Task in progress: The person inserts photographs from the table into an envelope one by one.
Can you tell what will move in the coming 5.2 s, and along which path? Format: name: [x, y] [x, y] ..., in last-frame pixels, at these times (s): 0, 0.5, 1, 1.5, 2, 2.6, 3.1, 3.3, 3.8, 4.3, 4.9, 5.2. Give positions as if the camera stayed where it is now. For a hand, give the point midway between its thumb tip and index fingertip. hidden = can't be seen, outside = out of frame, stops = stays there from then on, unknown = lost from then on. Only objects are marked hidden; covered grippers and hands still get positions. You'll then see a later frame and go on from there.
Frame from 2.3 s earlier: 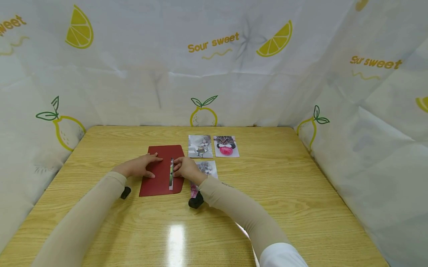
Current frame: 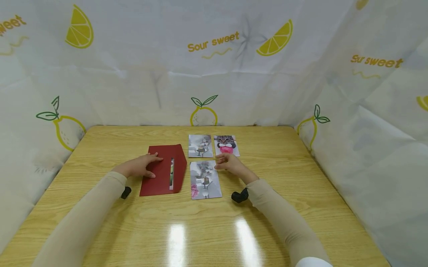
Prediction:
large gray photo with pink flowers: [205, 179] [206, 178] [205, 178] [204, 179] [207, 172] [206, 162] [201, 158] [198, 158] [194, 162] [189, 163] [187, 165] [185, 167]
right hand: [220, 162] [218, 166] [219, 166] [219, 164] [223, 156] [226, 148] [223, 147] [219, 148] [211, 152] [207, 152] [203, 154] [201, 155]

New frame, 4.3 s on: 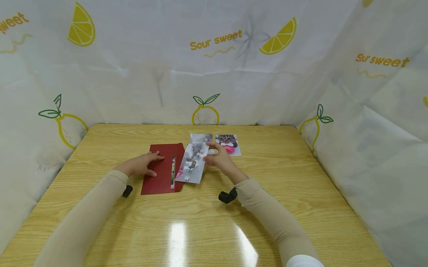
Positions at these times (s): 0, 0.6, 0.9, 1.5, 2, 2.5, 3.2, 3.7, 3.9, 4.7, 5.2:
large gray photo with pink flowers: [192, 163] [189, 165] [187, 167] [184, 169] [182, 170] [182, 170] [181, 170] stops
right hand: [209, 151] [204, 153] [202, 155] [197, 156] [194, 156] [194, 156] [193, 156] [192, 157] [191, 158] [187, 159] [186, 162]

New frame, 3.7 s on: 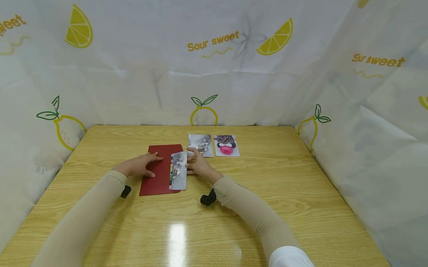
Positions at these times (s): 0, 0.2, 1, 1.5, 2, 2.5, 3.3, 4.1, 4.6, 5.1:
right hand: [190, 157] [189, 159] [185, 160] [184, 162] [183, 163] [181, 165] [180, 168] stops

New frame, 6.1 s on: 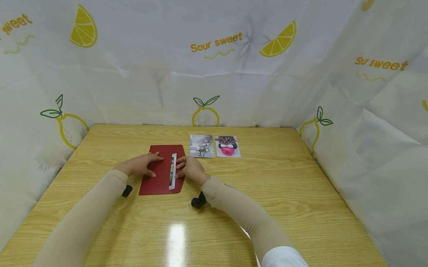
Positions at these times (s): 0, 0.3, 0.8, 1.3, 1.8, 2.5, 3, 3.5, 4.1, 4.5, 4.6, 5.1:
right hand: [179, 170] [178, 170] [179, 170] [179, 168] [193, 148] [241, 135] [244, 148] [243, 150] [241, 153] [244, 152] [245, 151] [249, 145]

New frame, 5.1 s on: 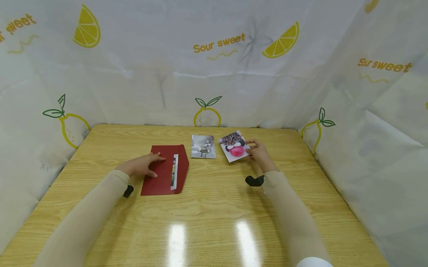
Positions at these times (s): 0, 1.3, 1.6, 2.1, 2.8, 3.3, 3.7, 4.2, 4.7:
cat with pink bubble photo: [235, 146] [200, 152] [195, 157] [190, 162] [190, 163] [187, 165] [187, 165] [185, 168] [185, 170]
right hand: [251, 146] [215, 158] [209, 163] [204, 167] [203, 168] [201, 170] [201, 171] [199, 174] [199, 170]

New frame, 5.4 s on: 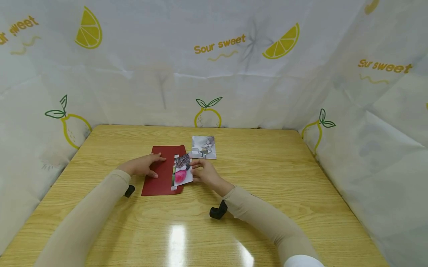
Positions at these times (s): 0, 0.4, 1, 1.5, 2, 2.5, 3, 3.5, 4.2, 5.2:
right hand: [195, 169] [192, 169] [188, 170] [186, 170] [185, 169] [185, 169] [183, 169] [184, 167] [182, 166] [181, 167]

